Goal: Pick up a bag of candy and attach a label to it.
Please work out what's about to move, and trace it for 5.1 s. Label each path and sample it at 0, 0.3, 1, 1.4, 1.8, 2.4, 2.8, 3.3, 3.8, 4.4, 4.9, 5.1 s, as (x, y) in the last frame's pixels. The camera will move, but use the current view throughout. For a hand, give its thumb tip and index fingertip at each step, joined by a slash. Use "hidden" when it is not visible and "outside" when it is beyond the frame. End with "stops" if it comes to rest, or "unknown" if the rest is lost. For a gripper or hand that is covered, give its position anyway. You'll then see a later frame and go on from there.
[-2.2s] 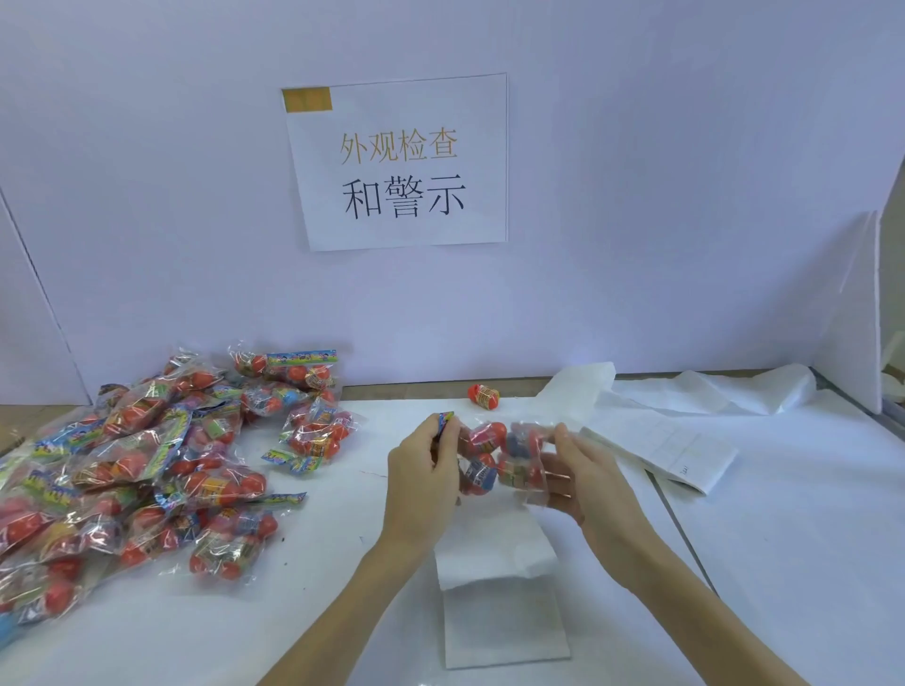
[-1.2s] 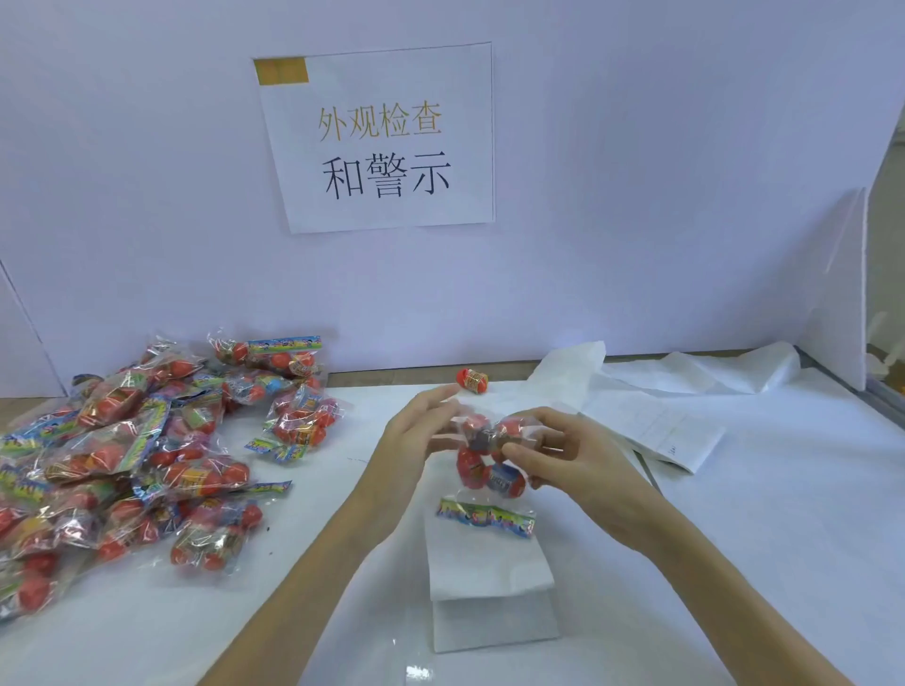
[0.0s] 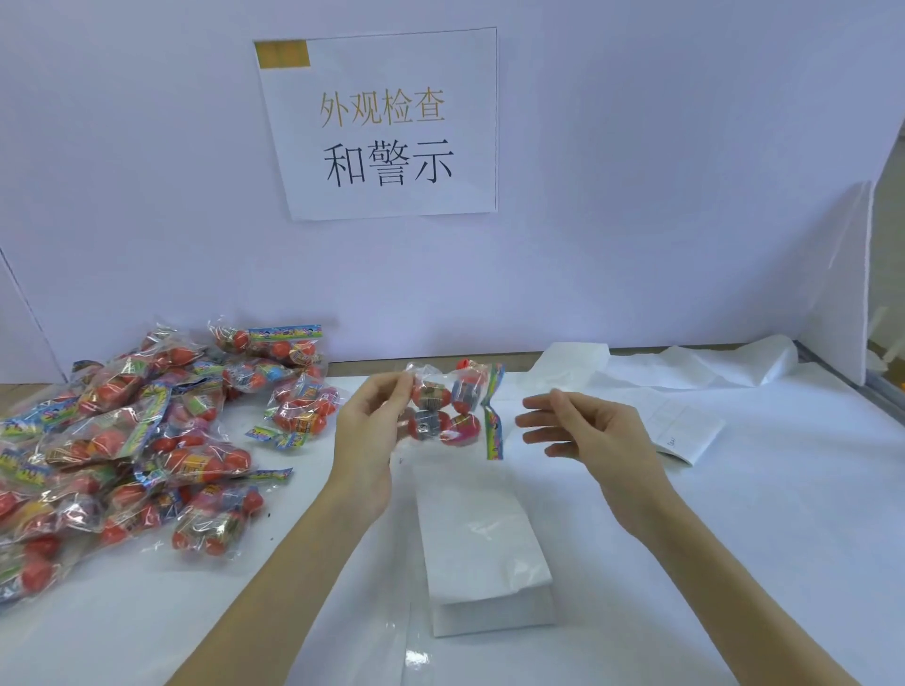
clear bag of red candy eggs: (450, 407) (486, 435) (490, 412) (495, 439) (491, 423) (501, 446) (484, 432) (467, 407) (476, 400) (434, 384) (442, 407) (439, 402)
white strip of label sheets: (479, 535) (479, 535) (479, 535) (479, 535) (479, 535) (479, 535) (479, 535) (479, 535) (479, 535) (491, 510) (484, 465) (475, 455)
left hand: (409, 381)/(420, 382) (440, 393)/(449, 393) (452, 386)/(454, 371) (458, 396)/(470, 397) (443, 399)/(458, 392) (462, 395)/(471, 412) (462, 396)/(465, 425) (433, 382)/(443, 402) (480, 403)/(465, 381) (428, 400)/(456, 409) (476, 438)/(469, 438) (462, 427)/(459, 431)
right hand: (555, 391)/(526, 403) (521, 397)/(506, 434) (519, 425)/(532, 406) (533, 403)/(515, 403) (517, 420)/(514, 427) (532, 401)/(510, 414) (512, 423)/(499, 420) (493, 446)/(485, 450) (491, 453)/(486, 436) (486, 484)/(485, 420) (522, 415)/(529, 385) (506, 437)/(511, 412)

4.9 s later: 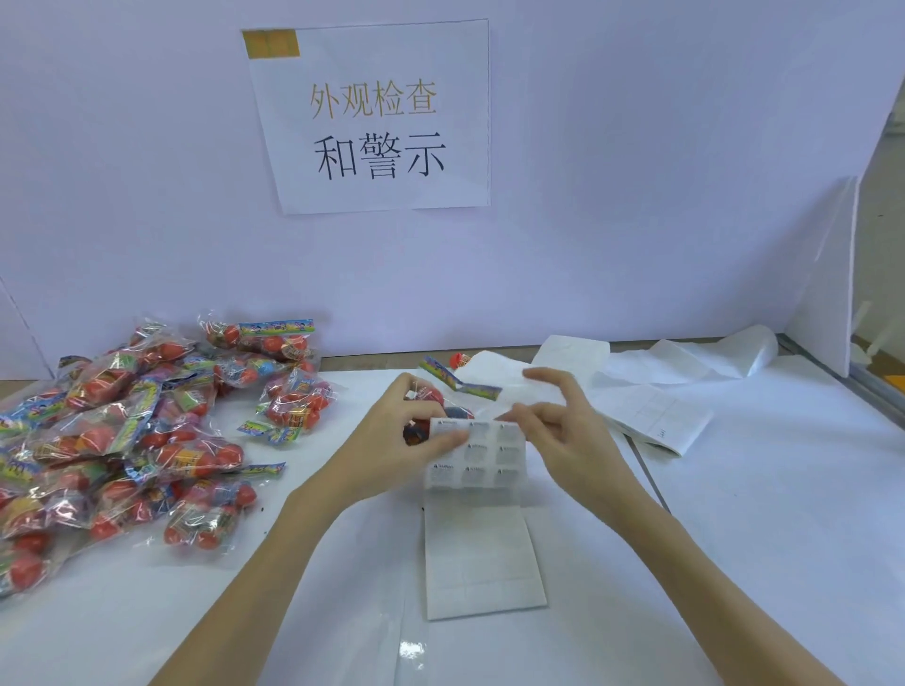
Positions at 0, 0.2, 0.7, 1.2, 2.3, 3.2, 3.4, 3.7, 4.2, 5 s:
clear bag of red candy eggs: (436, 400) (432, 395) (461, 403) (456, 401) (451, 384) (457, 386) (461, 385) (467, 384) (469, 411) (456, 421)
white strip of label sheets: (477, 455) (467, 446) (469, 459) (464, 455) (473, 519) stops
small white warning label: hidden hidden hidden hidden (497, 406) (492, 412) (494, 416) (492, 419) (494, 434) (484, 409)
left hand: (469, 430)/(463, 431) (455, 419)/(452, 424) (473, 423)/(474, 440) (461, 415)/(468, 437) (486, 422)/(470, 354) (480, 412)/(480, 370) (485, 411)/(483, 369) (486, 409)/(485, 367) (465, 381)/(441, 359) (416, 374)/(418, 387)
right hand: (514, 408)/(522, 378) (499, 430)/(503, 405) (496, 433)/(498, 431) (502, 432)/(480, 416) (511, 402)/(511, 368) (515, 405)/(520, 377) (510, 396)/(519, 374) (502, 405)/(492, 423) (495, 418)/(496, 433) (484, 422)/(469, 432)

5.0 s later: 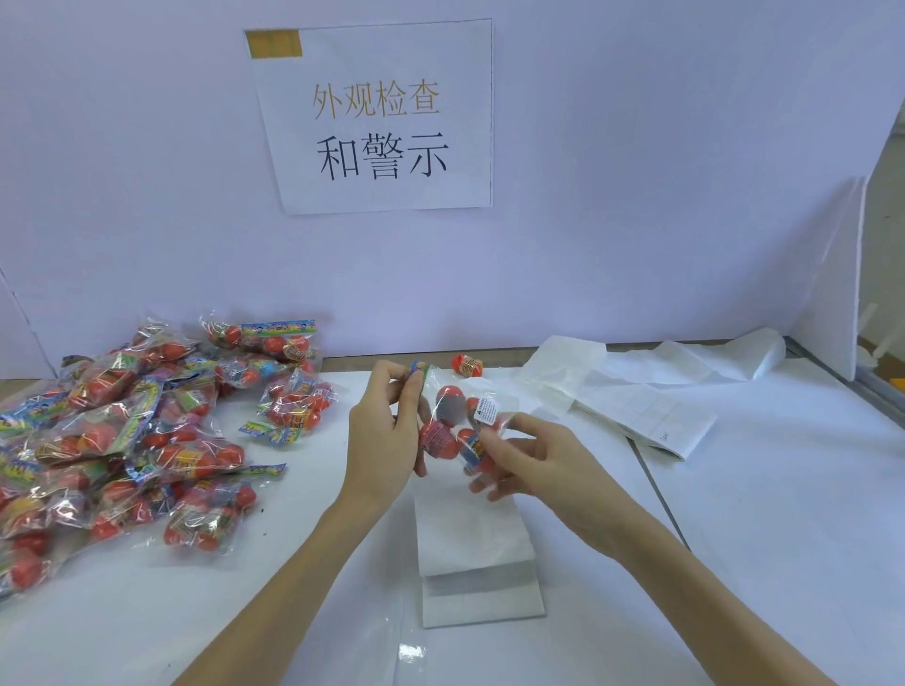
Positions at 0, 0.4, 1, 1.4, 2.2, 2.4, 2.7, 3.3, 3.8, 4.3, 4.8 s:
clear bag of red candy eggs: (457, 423) (471, 435) (893, 451) stops
clear bag of red candy eggs: (291, 406) (291, 406) (309, 399) (397, 377) (469, 430) (477, 440) (478, 443) (485, 423) (487, 457) (492, 460) (494, 391)
small white warning label: (485, 412) (495, 419) (879, 436) stops
left hand: (416, 376)/(419, 389) (415, 369)/(426, 383) (347, 420)/(325, 396) (408, 398)/(394, 358) (440, 389)/(446, 401) (447, 390)/(452, 403) (439, 391)/(445, 405) (433, 380)/(443, 413) (471, 394)/(472, 402) (463, 393)/(468, 403) (438, 374)/(456, 365)
right hand: (485, 424)/(470, 434) (489, 433)/(484, 452) (572, 361)/(524, 356) (538, 393)/(508, 392) (494, 418)/(484, 400) (519, 391)/(489, 404) (523, 391)/(487, 409) (503, 400)/(500, 404) (522, 396)/(487, 412) (527, 425)/(499, 431) (541, 384)/(529, 414)

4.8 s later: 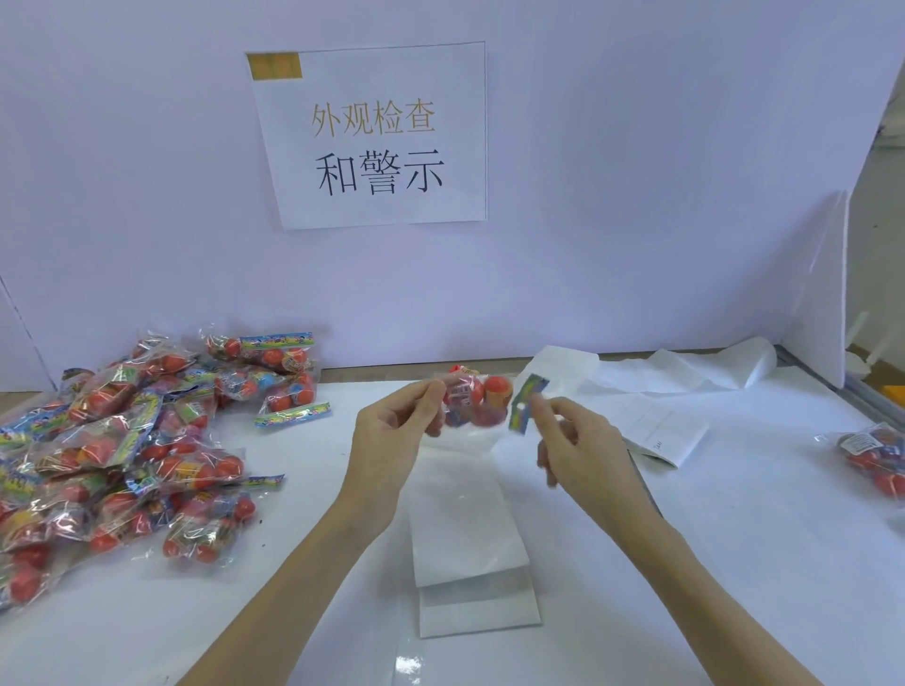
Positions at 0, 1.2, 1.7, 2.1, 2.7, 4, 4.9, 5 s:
clear bag of red candy eggs: (488, 402) (479, 430) (476, 451) (479, 438) (411, 397) (448, 403) (419, 389) (426, 395)
white strip of label sheets: (468, 525) (468, 525) (468, 525) (468, 525) (467, 524) (480, 473) (470, 529) (470, 529)
left hand: (434, 385)/(452, 376) (436, 409)/(446, 424) (471, 412)/(462, 423) (456, 403)/(450, 415) (401, 388)/(418, 369) (465, 413)/(471, 436) (445, 403)/(449, 383) (446, 406)/(452, 384)
right hand: (535, 394)/(524, 423) (517, 425)/(518, 424) (522, 401)/(498, 412) (509, 409)/(499, 419) (467, 539)/(457, 461) (496, 439)/(481, 421) (537, 403)/(519, 389) (529, 408)/(511, 391)

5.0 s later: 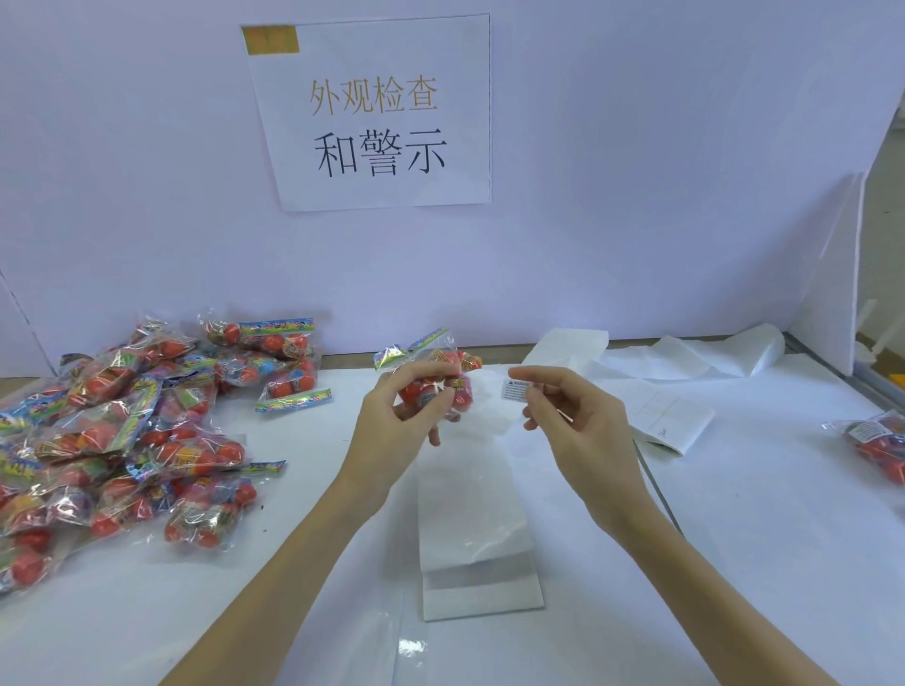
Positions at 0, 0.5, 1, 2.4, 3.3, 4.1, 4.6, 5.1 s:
clear bag of red candy eggs: (428, 380) (455, 387) (456, 388) (494, 416) (462, 391) (470, 385) (474, 384) (880, 274)
small white warning label: (518, 390) (495, 411) (518, 391) (500, 398) (490, 421) (489, 414) (497, 416) hidden
left hand: (448, 392)/(455, 369) (494, 423)/(485, 375) (461, 398)/(481, 378) (469, 375)/(489, 410) (455, 383)/(472, 374) (491, 400)/(477, 378) (478, 394)/(487, 389) (342, 404)/(312, 374)
right hand: (534, 394)/(516, 377) (509, 411)/(511, 378) (533, 395)/(534, 367) (509, 396)/(518, 355) (499, 415)/(515, 365) (501, 393)/(499, 412) (496, 410)/(493, 417) (610, 345)/(560, 320)

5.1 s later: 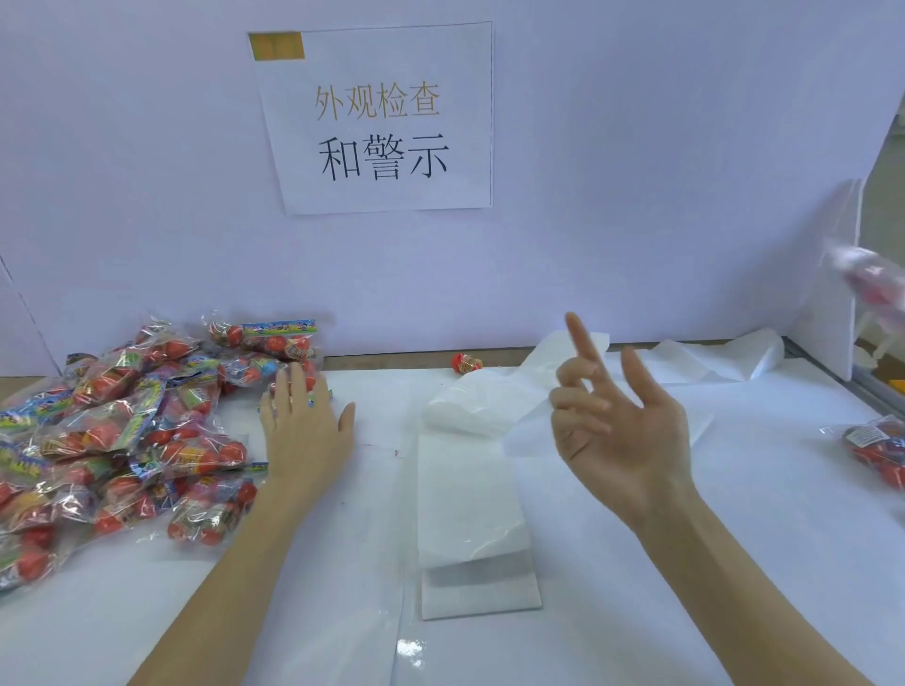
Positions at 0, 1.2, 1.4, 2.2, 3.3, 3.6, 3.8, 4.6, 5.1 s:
clear bag of red candy eggs: (294, 385) (435, 370) (496, 406) (482, 430) (478, 439) (493, 455) (488, 442) (493, 447) (481, 397)
left hand: (344, 405)/(314, 376) (420, 382)/(424, 367) (484, 431)/(487, 414) (451, 388)/(467, 398) (437, 386)/(437, 377) (463, 394)/(468, 415) (446, 379)/(456, 398) (475, 406)/(476, 431) (444, 380)/(462, 389)
right hand: (608, 348)/(558, 323) (523, 386)/(489, 393) (533, 376)/(497, 394) (533, 385)/(511, 391) (500, 411)/(496, 408) (508, 400)/(486, 422) (517, 389)/(485, 405) (520, 393)/(505, 412) (500, 412)/(493, 415)

